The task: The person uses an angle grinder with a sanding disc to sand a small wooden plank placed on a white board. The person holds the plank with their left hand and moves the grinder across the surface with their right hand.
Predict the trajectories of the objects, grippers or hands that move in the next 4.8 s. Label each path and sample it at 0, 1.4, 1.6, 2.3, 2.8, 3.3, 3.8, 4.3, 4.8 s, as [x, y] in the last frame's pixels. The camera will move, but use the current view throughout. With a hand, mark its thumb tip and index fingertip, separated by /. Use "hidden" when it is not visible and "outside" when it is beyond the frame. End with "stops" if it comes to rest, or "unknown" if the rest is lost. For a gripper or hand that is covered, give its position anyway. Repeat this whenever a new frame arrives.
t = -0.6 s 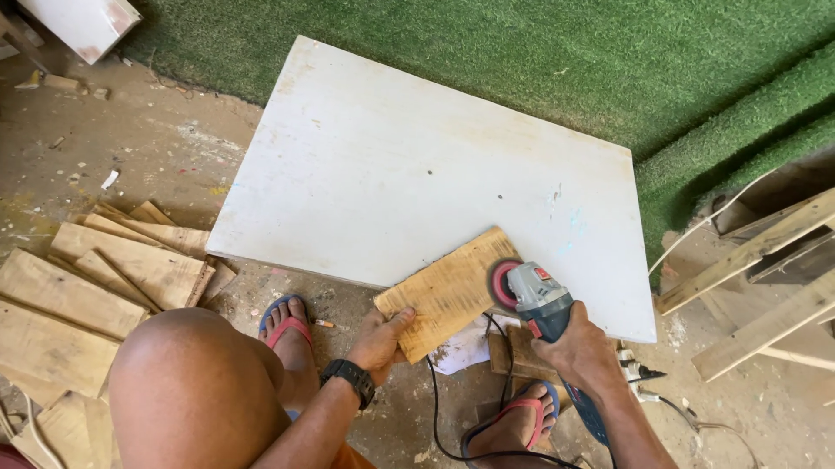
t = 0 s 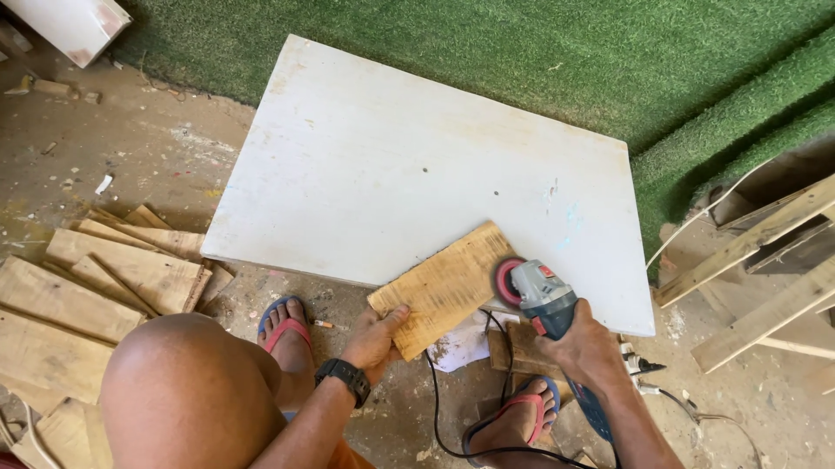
angle grinder with red sanding disc: [549, 307] [555, 290] [536, 288] [554, 277] [567, 289] [518, 288] [517, 281] [510, 272] [514, 266]
left hand: [407, 309]/[414, 307] [396, 310]/[399, 310] [397, 312]/[403, 308] [396, 310]/[400, 302] [403, 319]/[405, 311] [412, 323]/[415, 314] stops
right hand: [532, 343]/[568, 310] [532, 318]/[571, 298] [519, 321]/[551, 287] [537, 306]/[569, 287] [545, 319]/[577, 304] [505, 323]/[534, 287] [503, 319]/[532, 282] [492, 308]/[523, 270] [497, 302]/[528, 266]

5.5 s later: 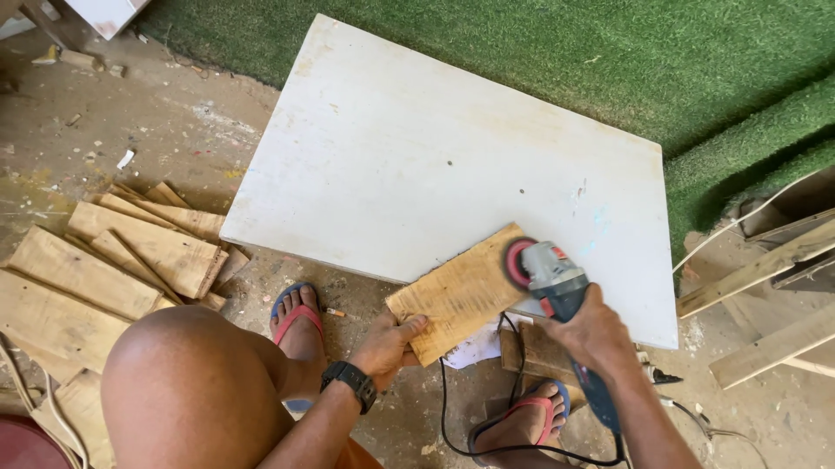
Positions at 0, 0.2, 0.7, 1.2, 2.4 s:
angle grinder with red sanding disc: [564, 290] [572, 297] [573, 293] [579, 277] [530, 264]
right hand: [542, 325]/[578, 294] [549, 329]/[587, 300] [550, 323]/[587, 305] [560, 309]/[596, 286] [514, 303]/[548, 261]

